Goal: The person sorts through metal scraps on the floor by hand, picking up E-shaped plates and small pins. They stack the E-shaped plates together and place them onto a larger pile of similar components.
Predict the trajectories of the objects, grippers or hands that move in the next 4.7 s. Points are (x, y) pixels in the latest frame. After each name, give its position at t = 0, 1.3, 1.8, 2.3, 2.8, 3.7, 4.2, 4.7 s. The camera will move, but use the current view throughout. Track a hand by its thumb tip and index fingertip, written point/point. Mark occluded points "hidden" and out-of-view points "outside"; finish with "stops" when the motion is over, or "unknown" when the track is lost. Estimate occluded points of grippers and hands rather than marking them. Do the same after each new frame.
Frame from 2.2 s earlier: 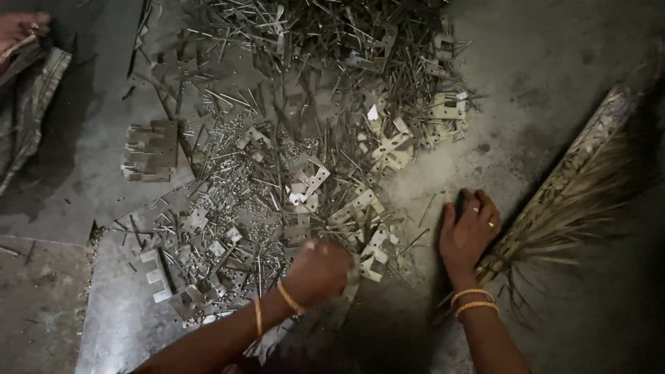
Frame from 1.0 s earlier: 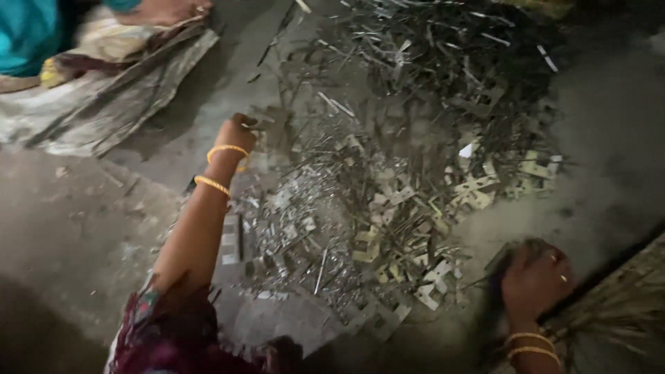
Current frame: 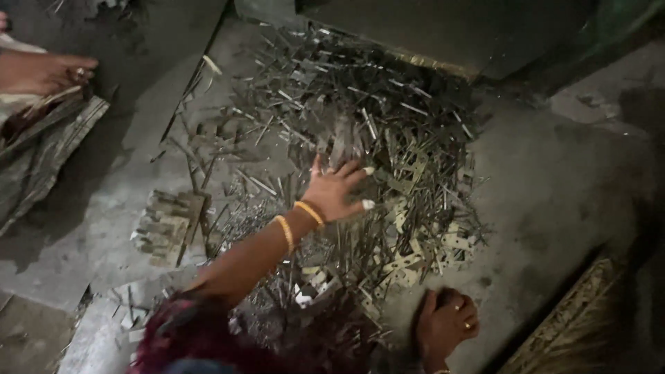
stack of E-shaped metal plates: hidden hidden (361, 193) (361, 193) (361, 193) (366, 271) (370, 272) (396, 274)
left hand: (362, 194)/(361, 162) (332, 154)/(341, 136) (339, 117)/(314, 101) (337, 136)/(311, 114) (318, 183)/(317, 172) (304, 229)/(305, 211) (350, 199)/(345, 191) (303, 222)/(306, 208)
right hand: (432, 292)/(455, 297) (432, 291)/(452, 293) (434, 289)/(458, 291) (436, 291)/(458, 289) (438, 286)/(455, 285) (372, 277)/(365, 263) (380, 281)/(376, 262) (411, 284)/(403, 263)

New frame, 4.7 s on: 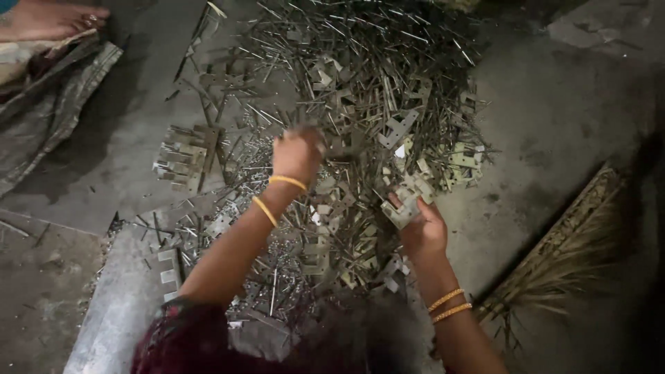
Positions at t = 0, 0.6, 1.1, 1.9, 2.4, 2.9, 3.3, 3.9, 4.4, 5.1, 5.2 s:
stack of E-shaped metal plates: (402, 208) (400, 209) (380, 157) (375, 148) (382, 153) (368, 142) (374, 154) (377, 157) (358, 147) (386, 151) (380, 156)
E-shaped metal plate: (398, 129) (387, 169) hidden hidden hidden hidden hidden hidden hidden hidden hidden
left hand: (318, 151)/(320, 138) (373, 167)/(374, 164) (359, 103)/(359, 104) (350, 98)/(352, 89) (302, 81)/(282, 67) (345, 90)/(339, 84) (337, 68)/(320, 63) (269, 91)/(268, 84) (339, 99)/(325, 89) (289, 106)/(284, 92) (300, 106)/(289, 91)
right hand: (419, 198)/(411, 184) (420, 190)/(402, 180) (404, 137)/(387, 133) (391, 117)/(379, 111) (397, 116)/(388, 106) (381, 107)/(369, 98) (389, 121)/(382, 114) (387, 126)/(376, 120) (375, 120)/(363, 114) (393, 130)/(386, 117) (385, 131)/(378, 119)

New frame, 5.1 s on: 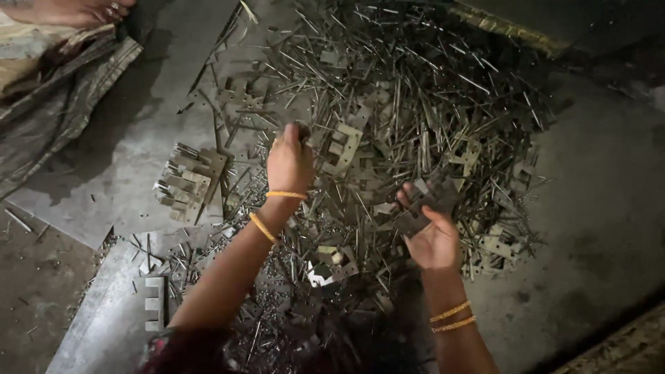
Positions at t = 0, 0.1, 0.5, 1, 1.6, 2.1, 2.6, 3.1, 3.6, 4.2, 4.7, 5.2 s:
stack of E-shaped metal plates: (418, 208) (409, 213) (383, 207) (405, 222) (393, 228) (390, 226) (382, 223) (382, 227) (384, 233) (386, 228) (368, 225) (350, 227)
E-shaped metal plate: (342, 149) (342, 149) (364, 186) hidden hidden hidden hidden hidden hidden hidden hidden hidden
E-shaped metal plate: hidden hidden hidden hidden (373, 107) (329, 174) (358, 179) hidden hidden hidden hidden hidden
E-shaped metal plate: hidden hidden hidden hidden hidden hidden hidden hidden hidden (313, 164) (326, 159) hidden
left hand: (314, 152)/(310, 135) (326, 152)/(316, 134) (349, 169)/(352, 163) (337, 128)/(336, 113) (366, 100)/(362, 92) (304, 157)/(303, 148) (349, 174)/(353, 166) (331, 152)/(337, 140) (337, 143)/(341, 135) (292, 147)/(294, 131) (318, 171)/(309, 151) (288, 149)/(298, 138)
right hand: (429, 206)/(424, 187) (419, 205)/(414, 188) (401, 205)/(392, 195) (422, 212)/(408, 195) (413, 211)/(392, 198) (401, 214)/(386, 200) (393, 211)/(380, 200) (399, 205)/(379, 196) (412, 209)/(385, 200) (413, 204)/(386, 197) (386, 201)/(365, 196) (364, 211)/(355, 201)

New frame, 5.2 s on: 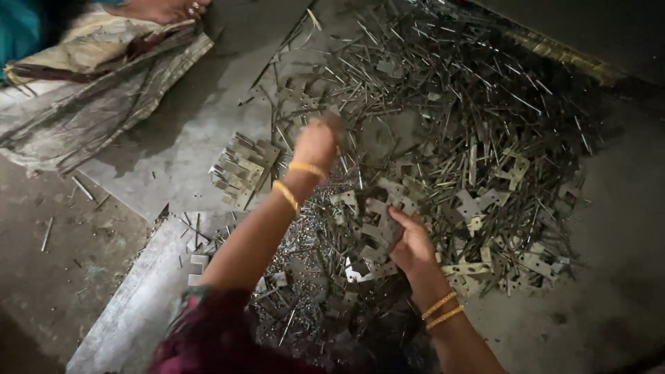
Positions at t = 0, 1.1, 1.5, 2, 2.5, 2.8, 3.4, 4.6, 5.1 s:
stack of E-shaped metal plates: (384, 223) (472, 239) (465, 231) (463, 235) (445, 236) (448, 242) (447, 240) (494, 250) (493, 238)
left hand: (332, 143)/(342, 134) (463, 126)/(425, 122) (452, 134)/(431, 140) (344, 188)/(361, 173) (347, 147)/(334, 132) (341, 117)/(325, 108) (340, 154)/(339, 147) (489, 115)/(454, 113) (478, 125)/(459, 125)
right hand: (400, 209)/(391, 199) (495, 236)/(480, 221) (489, 226)/(474, 210) (491, 224)/(470, 208) (464, 222)/(450, 210) (467, 227)/(452, 213) (465, 225)/(454, 214) (521, 247)/(512, 230) (519, 230)/(501, 215)

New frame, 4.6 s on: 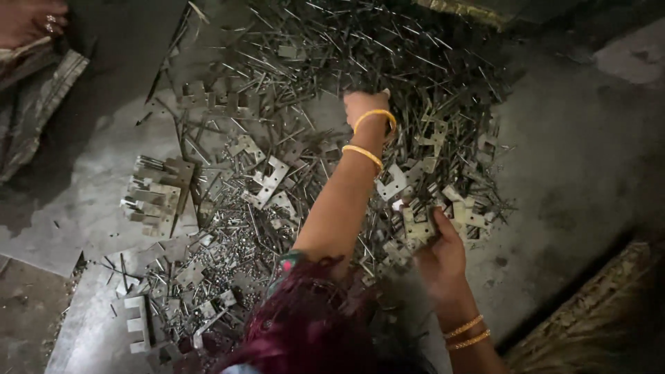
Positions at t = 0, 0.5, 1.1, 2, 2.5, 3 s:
stack of E-shaped metal plates: (416, 228) (410, 218) (422, 220) (413, 246) (396, 252) (386, 257)
left hand: (388, 92)/(356, 97) (379, 105)/(363, 108) (298, 64)/(297, 52) (349, 180)/(342, 163) (272, 198)/(269, 183) (259, 202)/(266, 191)
right hand: (437, 220)/(428, 204) (430, 204)/(413, 193) (442, 206)/(428, 200) (434, 226)/(422, 217) (415, 230)/(402, 220) (404, 231)/(388, 223)

